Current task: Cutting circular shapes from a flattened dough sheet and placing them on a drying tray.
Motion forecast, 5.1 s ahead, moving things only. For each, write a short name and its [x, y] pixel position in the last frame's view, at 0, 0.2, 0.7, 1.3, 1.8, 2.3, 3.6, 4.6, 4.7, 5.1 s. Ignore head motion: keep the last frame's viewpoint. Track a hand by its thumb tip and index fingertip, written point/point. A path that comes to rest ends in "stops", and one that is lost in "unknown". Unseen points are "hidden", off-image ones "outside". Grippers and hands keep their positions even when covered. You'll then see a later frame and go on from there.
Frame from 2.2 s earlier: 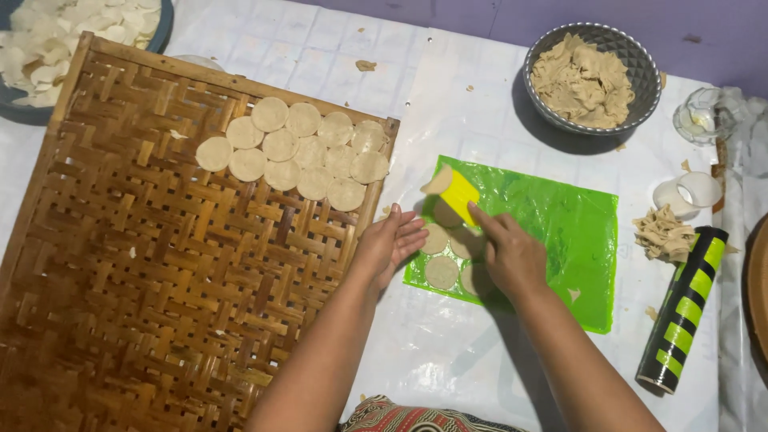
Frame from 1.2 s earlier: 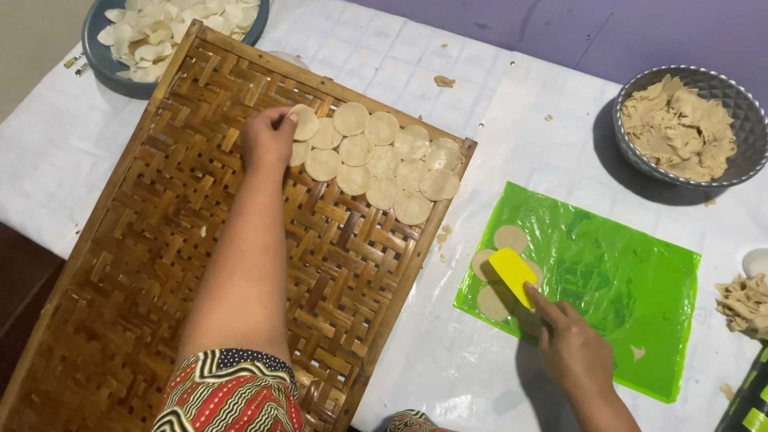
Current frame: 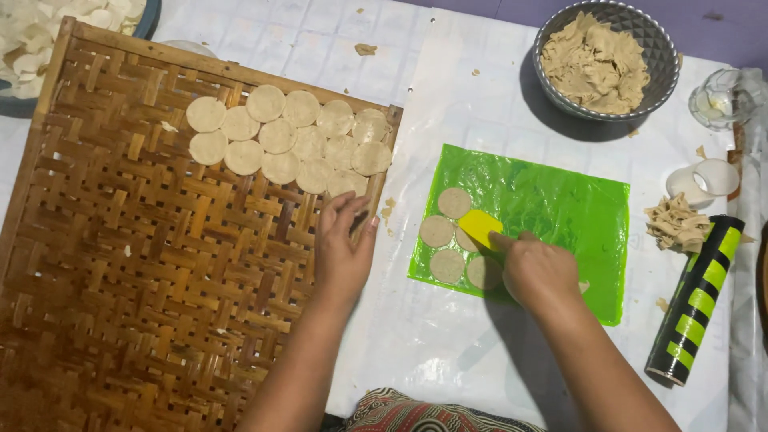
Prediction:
yellow spatula: [484, 230] [478, 222] [436, 245] [454, 248] [530, 257] [501, 261] [459, 271] [474, 246] [470, 247] [475, 241]
round dough disc: [454, 203] [453, 202] [408, 218] [256, 183] stops
round dough disc: [467, 238] [467, 238] [467, 238] [467, 238] [467, 238] [467, 238] [245, 173] [219, 172] stops
left hand: [377, 222]/[371, 202] [400, 233]/[396, 213] [392, 222]/[393, 218] [245, 183]/[243, 182] [239, 182]/[212, 176] [384, 232]/[370, 214] [230, 174]/[231, 172] [311, 199]/[304, 185] [385, 230]/[380, 207] [433, 227]/[435, 223]
right hand: [520, 261]/[491, 241] [510, 248]/[483, 230] [475, 278]/[454, 251] [489, 279]/[470, 255] [558, 300]/[543, 268] [539, 298]/[511, 273] [496, 306]/[475, 277] [511, 272]/[484, 258] [504, 269]/[482, 255] [509, 270]/[487, 250]

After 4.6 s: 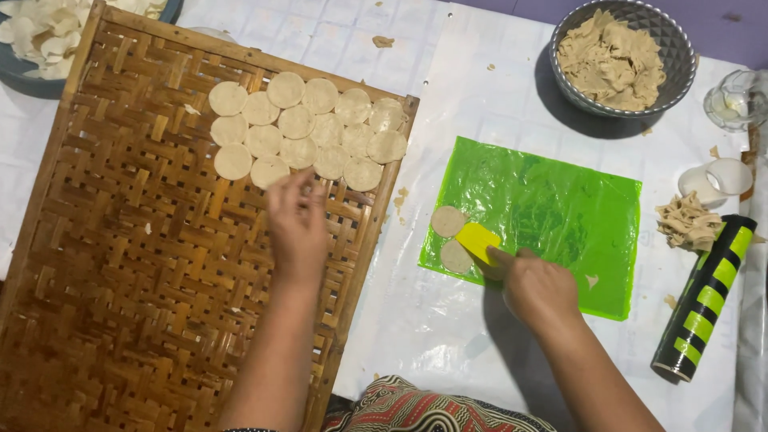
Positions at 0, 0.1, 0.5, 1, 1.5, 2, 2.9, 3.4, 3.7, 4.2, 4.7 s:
yellow spatula: [481, 244] [477, 244] [482, 238] [509, 243] [512, 245] [567, 267] [527, 285] [551, 274] [552, 273] [544, 273] [535, 266]
round dough disc: [448, 221] [450, 221] [449, 215] [251, 172] [206, 148] stops
round dough disc: [491, 268] [491, 268] [491, 268] [491, 268] [491, 268] [491, 268] [497, 258] [409, 211] [213, 157] [211, 124] [202, 122]
left hand: [321, 190]/[315, 176] [393, 223]/[389, 200] [441, 224]/[442, 220] [244, 180]/[246, 170] [191, 145]/[195, 144] [188, 141]/[166, 141] [494, 277]/[491, 265] [399, 207]/[401, 202] [222, 150]/[220, 141] [189, 121]/[192, 118] [167, 117]/[160, 114]
right hand: [517, 270]/[491, 256] [510, 267]/[488, 253] [515, 268]/[493, 248] [538, 278]/[522, 249] [539, 282]/[525, 254] [592, 314]/[579, 283] [565, 321]/[542, 302] [581, 318]/[567, 289] [580, 317]/[568, 289] [573, 313]/[559, 286] [563, 309]/[550, 281]

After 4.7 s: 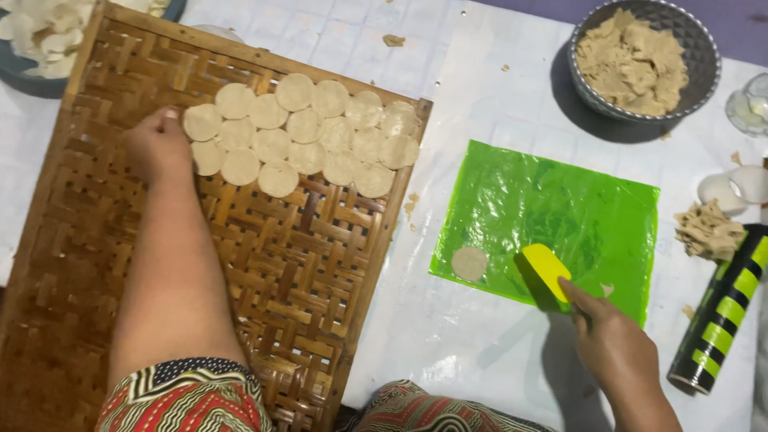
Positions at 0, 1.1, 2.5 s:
yellow spatula: [550, 272] [525, 270] [610, 272]
round dough disc: [469, 263] [450, 240] [291, 71]
left hand: [173, 119]/[166, 115] [445, 239]/[441, 235] [272, 61]/[270, 52]
right hand: [578, 318]/[564, 288] [561, 310]/[541, 280] [619, 329]/[619, 289]

